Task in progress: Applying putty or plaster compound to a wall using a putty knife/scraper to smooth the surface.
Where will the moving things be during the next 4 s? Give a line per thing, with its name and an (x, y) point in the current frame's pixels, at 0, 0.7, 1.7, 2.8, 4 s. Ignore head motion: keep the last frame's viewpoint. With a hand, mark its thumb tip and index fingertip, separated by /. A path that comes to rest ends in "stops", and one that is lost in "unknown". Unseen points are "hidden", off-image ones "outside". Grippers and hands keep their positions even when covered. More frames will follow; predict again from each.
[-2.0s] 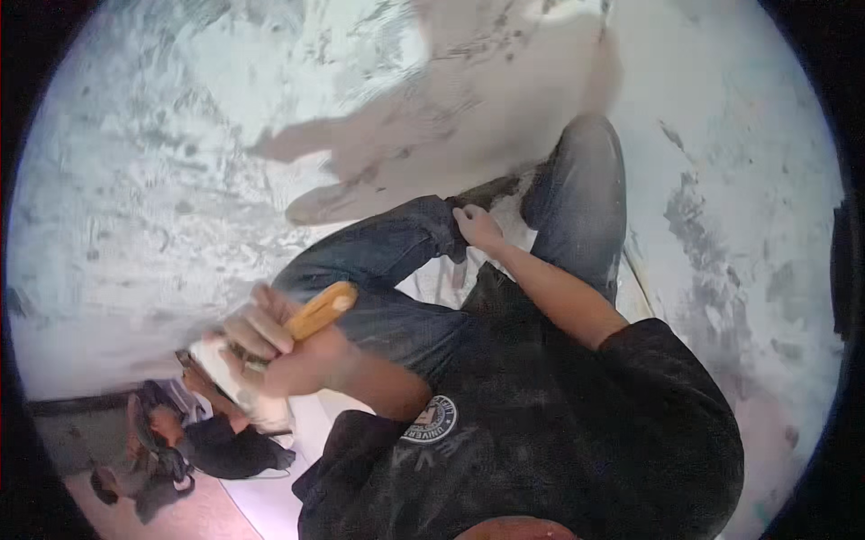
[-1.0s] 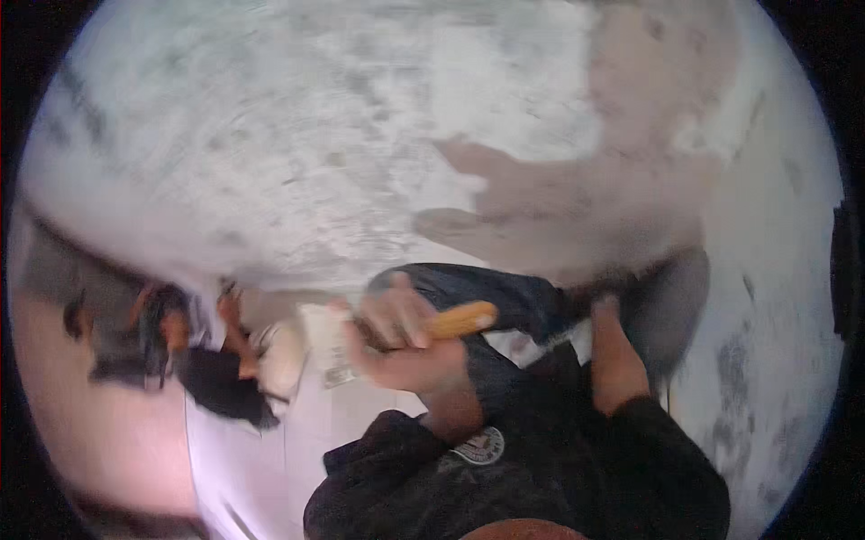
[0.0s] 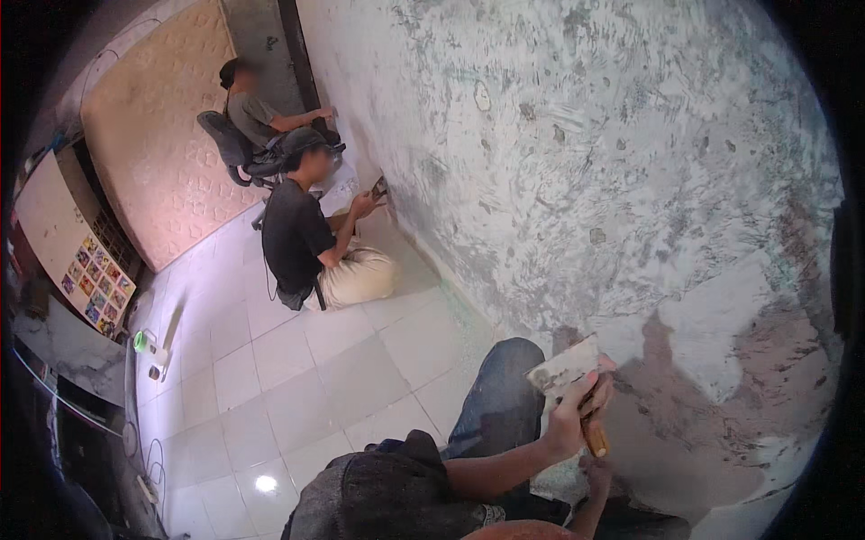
putty knife with wooden handle: (578, 389) (630, 422) (629, 405) (639, 432) (654, 441)
left hand: (589, 375)/(603, 391) (639, 394)/(645, 409) (634, 398)/(617, 384) (650, 450)/(644, 422) (639, 456)/(665, 435)
right hand: (587, 458)/(586, 461) (621, 444)/(631, 429) (616, 434)/(625, 416) (623, 459)/(636, 448) (662, 444)/(664, 435)

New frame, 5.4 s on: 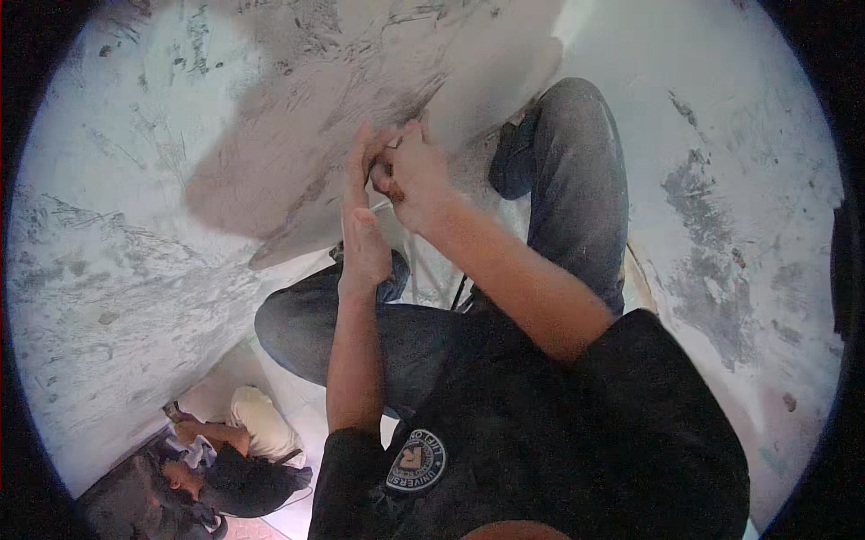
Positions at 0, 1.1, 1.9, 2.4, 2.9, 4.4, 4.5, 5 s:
putty knife with wooden handle: (392, 154) (395, 181) (394, 166) (404, 163) (404, 152) (440, 199) (440, 187) (398, 168)
left hand: (357, 218)/(372, 128) (362, 175)/(393, 153) (375, 163)/(398, 142) (387, 160)/(397, 139) (406, 165)/(397, 135) (404, 196)/(403, 180) (411, 185)/(417, 169) (399, 145)/(419, 127)
right hand: (406, 123)/(381, 139) (404, 147)/(384, 152) (402, 132)/(384, 138) (412, 134)/(389, 145) (424, 123)/(393, 138) (460, 202)/(442, 161) (469, 175)/(455, 140) (381, 179)/(388, 192)

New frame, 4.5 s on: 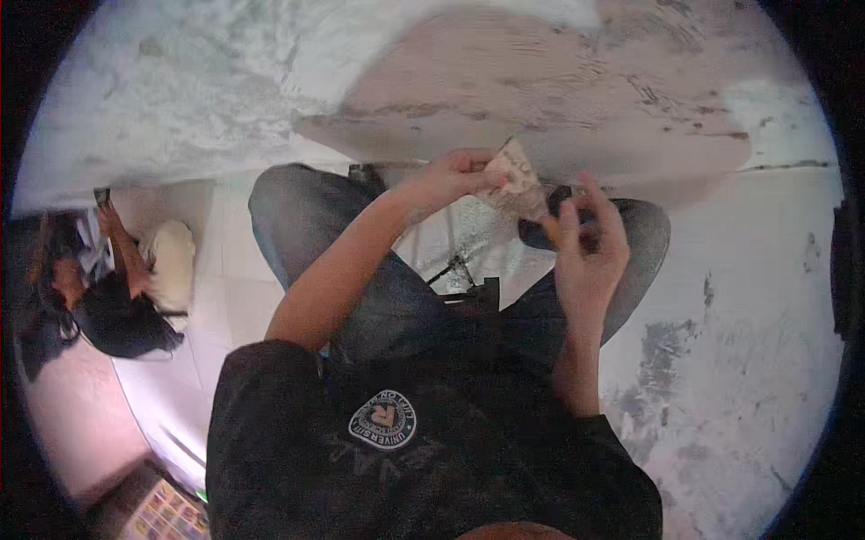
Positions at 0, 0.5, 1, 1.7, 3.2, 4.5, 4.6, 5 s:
putty knife with wooden handle: (527, 200) (516, 161) (550, 154) (564, 149) (541, 145) (530, 146) (536, 145) (526, 142)
left hand: (506, 178)/(511, 169) (522, 143)/(540, 142) (548, 137)/(565, 137) (556, 121)/(583, 142) (559, 134)/(538, 131) (559, 159)/(549, 144) (555, 148)/(546, 132) (553, 157)/(545, 142)
right hand: (563, 214)/(576, 182) (535, 165)/(514, 175) (647, 143)/(576, 157) (583, 124)/(563, 161) (581, 145)/(557, 174) (581, 156)/(560, 184) (575, 138)/(556, 166) (562, 129)/(545, 166)

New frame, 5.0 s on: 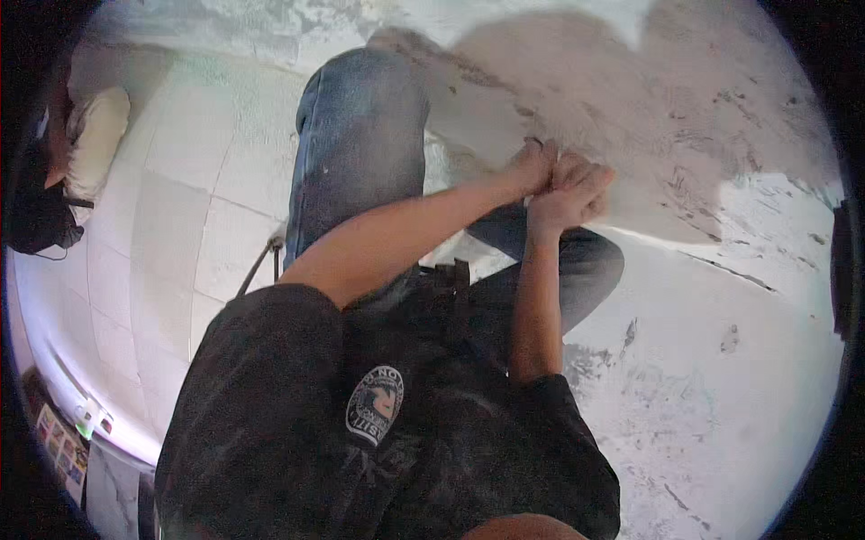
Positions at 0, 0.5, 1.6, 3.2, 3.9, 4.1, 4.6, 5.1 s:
putty knife with wooden handle: (550, 157) (553, 165) (546, 187) (542, 160) (529, 159) (525, 159) stops
left hand: (555, 177)/(551, 160) (560, 184)/(551, 168) (533, 210)/(551, 176) (561, 162)/(550, 149) (551, 154)/(535, 150) (546, 151)/(526, 152) (548, 155)/(529, 155) (543, 148)/(519, 150)
right hand: (609, 173)/(574, 191) (606, 182)/(578, 196) (496, 224)/(501, 233) (524, 173)/(511, 159) (509, 167)/(507, 159) (506, 166)/(504, 164) stops

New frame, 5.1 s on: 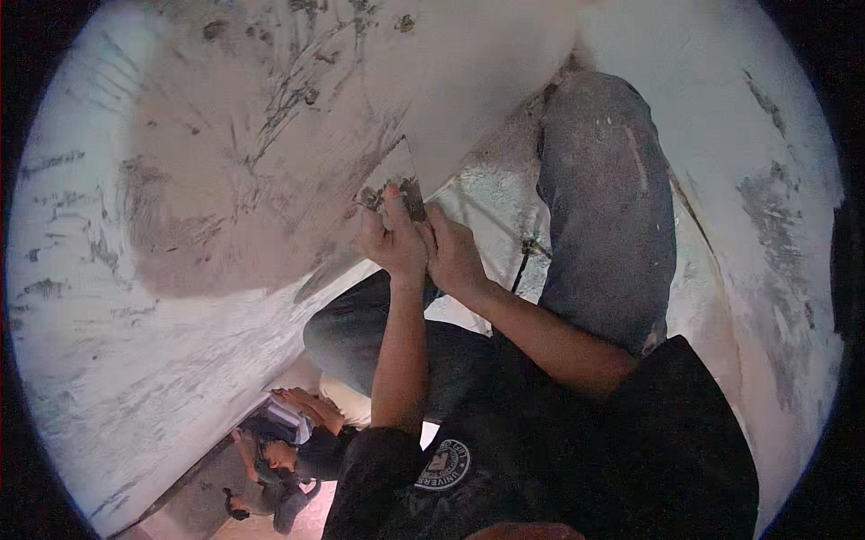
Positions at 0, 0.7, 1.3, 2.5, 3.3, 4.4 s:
left hand: (387, 190)/(396, 211) (381, 200)/(396, 215) (382, 186)/(399, 203) (383, 191)/(398, 218) (376, 205)/(400, 221) (376, 185)/(399, 205)

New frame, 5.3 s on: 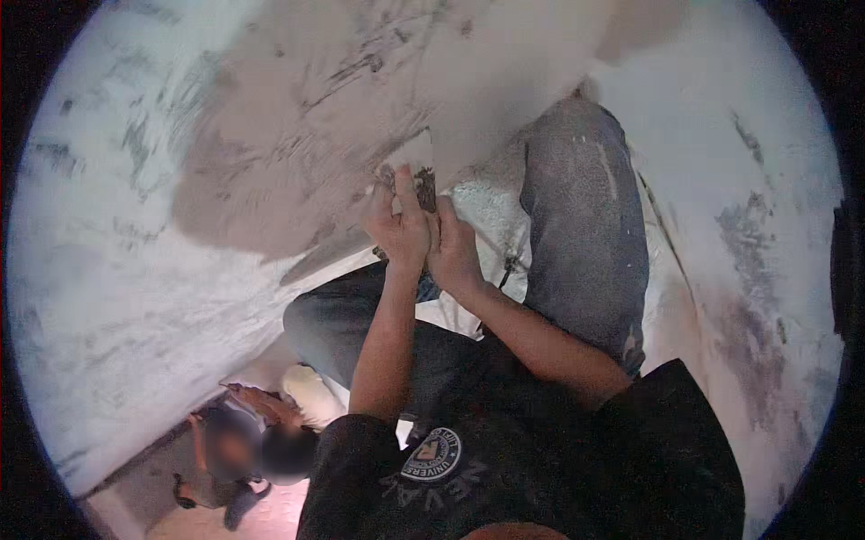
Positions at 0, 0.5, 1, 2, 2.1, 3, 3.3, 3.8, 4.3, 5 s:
putty knife with wooden handle: (422, 193) (392, 247) (397, 246) (445, 195) (449, 184) (435, 164) (433, 148) (401, 198) (306, 288) (345, 282)
left hand: (402, 169)/(410, 192) (327, 232)/(341, 228) (337, 231)/(352, 230) (392, 189)/(423, 187) (407, 182)/(438, 181) (478, 155)/(482, 131) (498, 153)/(493, 134) (372, 203)/(404, 153) (251, 261)/(271, 221) (272, 293)/(234, 287)
right hand: (427, 212)/(433, 205) (405, 257)/(418, 245) (407, 260)/(419, 249) (454, 205)/(451, 196) (472, 173)/(459, 184) (393, 198)/(432, 192) (405, 201)/(433, 201) (407, 268)/(446, 252) (368, 357)/(359, 316) (364, 308)/(361, 247)

